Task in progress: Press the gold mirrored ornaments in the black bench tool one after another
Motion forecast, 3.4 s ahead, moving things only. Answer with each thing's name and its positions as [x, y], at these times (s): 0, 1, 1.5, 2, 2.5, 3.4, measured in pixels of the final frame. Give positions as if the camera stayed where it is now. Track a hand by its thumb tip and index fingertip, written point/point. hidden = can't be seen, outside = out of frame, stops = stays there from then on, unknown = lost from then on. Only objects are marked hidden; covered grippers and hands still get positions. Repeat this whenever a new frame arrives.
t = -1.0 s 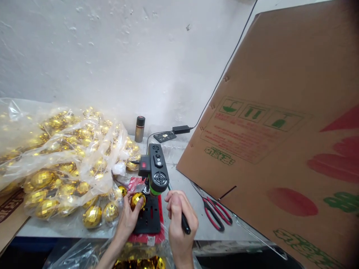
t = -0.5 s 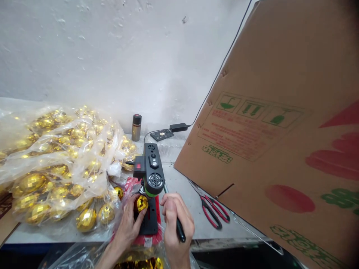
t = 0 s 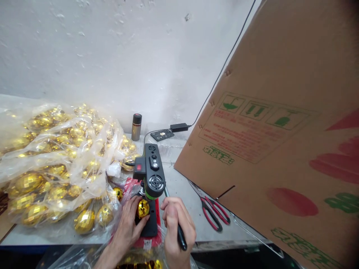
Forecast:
black bench press lever handle: [178, 232] [174, 239] [173, 240] [173, 240] [172, 240] [176, 231]
gold mirrored ball ornament: [142, 208] [145, 211] [146, 211] [146, 211] [147, 210] [143, 233]
left hand: [144, 213]/[141, 198] [149, 214]/[146, 205] [148, 215]/[146, 205] [148, 215]/[146, 204] [148, 215]/[147, 202] [140, 240]/[131, 211]
right hand: [171, 206]/[161, 221] [170, 215]/[158, 229] [170, 219]/[158, 229] [169, 219]/[158, 230] [169, 220]/[159, 230] [169, 206]/[159, 216]

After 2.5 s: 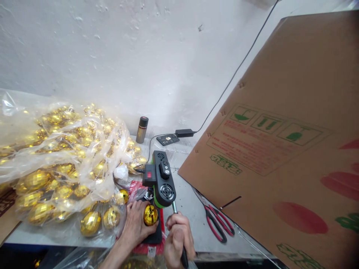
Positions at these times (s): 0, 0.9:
black bench press lever handle: [182, 250] [187, 241]
gold mirrored ball ornament: [150, 215] [145, 238]
left hand: [151, 220]/[151, 206] [141, 246]/[134, 215]
right hand: [179, 229]/[167, 239] [180, 214]/[169, 224]

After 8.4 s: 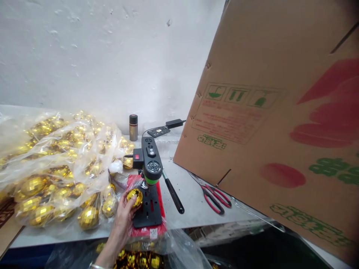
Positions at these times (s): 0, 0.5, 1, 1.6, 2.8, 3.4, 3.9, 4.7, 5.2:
black bench press lever handle: [176, 199] [176, 199] [176, 199] [175, 215] [174, 217] [180, 204] [175, 210] [176, 205] [177, 200]
gold mirrored ball ornament: [135, 198] [143, 198] [148, 201] [150, 203] [149, 202] [150, 200] hidden hidden hidden
gold mirrored ball ornament: hidden hidden hidden hidden hidden hidden hidden [120, 179] [138, 200]
left hand: [136, 193]/[132, 191] [146, 201]/[141, 189] [150, 204]/[148, 192] [152, 207]/[149, 195] [153, 205]/[150, 193] [152, 205]/[149, 192] [115, 194]/[118, 189] [122, 180]/[120, 173] [140, 199]/[135, 193]

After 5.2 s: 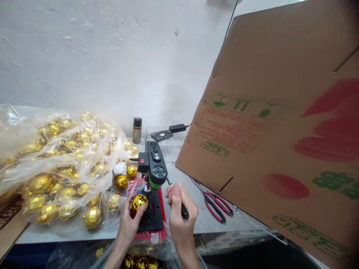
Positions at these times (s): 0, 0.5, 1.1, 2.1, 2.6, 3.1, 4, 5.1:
black bench press lever handle: [181, 205] [180, 210] [176, 223] [172, 225] [182, 207] [178, 214] [182, 205] [178, 222]
gold mirrored ball ornament: [140, 203] [148, 205] [150, 206] [151, 206] [147, 216] hidden hidden hidden
gold mirrored ball ornament: [121, 182] [121, 182] [121, 182] [121, 182] [121, 182] [130, 189] [144, 202] [151, 206]
left hand: [142, 203]/[136, 196] [150, 209]/[146, 196] [151, 211]/[150, 198] [152, 211]/[151, 196] [150, 223]/[146, 204] unknown
right hand: [175, 187]/[170, 206] [174, 194]/[168, 210] [171, 209]/[162, 218] [170, 213]/[162, 223] [175, 190]/[168, 206] [174, 198]/[166, 213] [175, 186]/[170, 206] [174, 207]/[165, 220]

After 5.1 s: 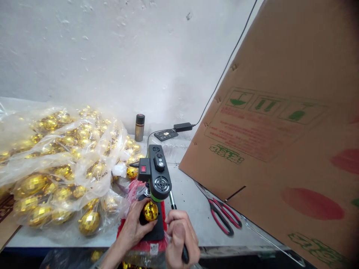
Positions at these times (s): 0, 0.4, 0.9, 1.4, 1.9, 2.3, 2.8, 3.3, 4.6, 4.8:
black bench press lever handle: [181, 242] [181, 243] [179, 241] [175, 239] [187, 228] [183, 234] [189, 223] [187, 225] [179, 238] [179, 238]
gold mirrored ball ornament: [150, 211] [150, 211] [151, 211] [151, 209] [147, 226] hidden hidden hidden hidden hidden
gold mirrored ball ornament: [132, 173] [132, 173] [132, 173] [132, 173] [132, 173] [134, 171] [128, 189] [139, 214] [150, 211] [150, 211]
left hand: [151, 219]/[150, 200] [152, 219]/[151, 201] [152, 219]/[151, 200] [152, 217]/[151, 198] [148, 227]/[143, 203] [135, 174]/[137, 167] [133, 183]/[131, 177] [142, 206]/[138, 197] [153, 215]/[150, 201] [153, 214]/[151, 200]
right hand: [177, 222]/[165, 237] [177, 225]/[165, 237] [177, 224]/[165, 238] [173, 226]/[162, 236] [180, 203]/[169, 220] [179, 211]/[169, 231] [182, 199]/[171, 220] [182, 199]/[171, 222] [176, 221]/[163, 232] [176, 221]/[163, 233]

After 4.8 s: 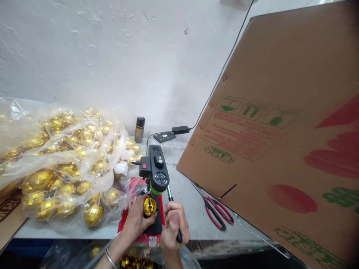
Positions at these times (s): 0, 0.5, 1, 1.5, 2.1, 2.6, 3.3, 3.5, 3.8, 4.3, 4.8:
black bench press lever handle: [176, 226] [176, 226] [170, 227] [185, 209] [178, 219] [179, 219] [180, 219] [180, 219] [180, 221] [178, 226] [177, 229]
gold mirrored ball ornament: [112, 197] [112, 197] [112, 197] [112, 197] [108, 199] [114, 194] [143, 205] [146, 207] [146, 209] [149, 207] [149, 207]
left hand: [152, 211]/[150, 198] [151, 212]/[150, 198] [152, 211]/[149, 198] [150, 215]/[149, 200] [109, 197]/[117, 186] [120, 193]/[119, 183] [147, 209]/[145, 194] [145, 212]/[147, 195] [146, 215]/[148, 198] [152, 214]/[151, 200] [151, 216]/[152, 201]
right hand: [174, 212]/[162, 223] [172, 212]/[163, 223] [171, 215]/[161, 225] [178, 193]/[168, 208] [175, 199]/[166, 214] [175, 201]/[165, 215] [175, 200]/[165, 211] [176, 201]/[165, 212] [176, 202]/[166, 215] [174, 209]/[164, 223] [174, 215]/[163, 224]

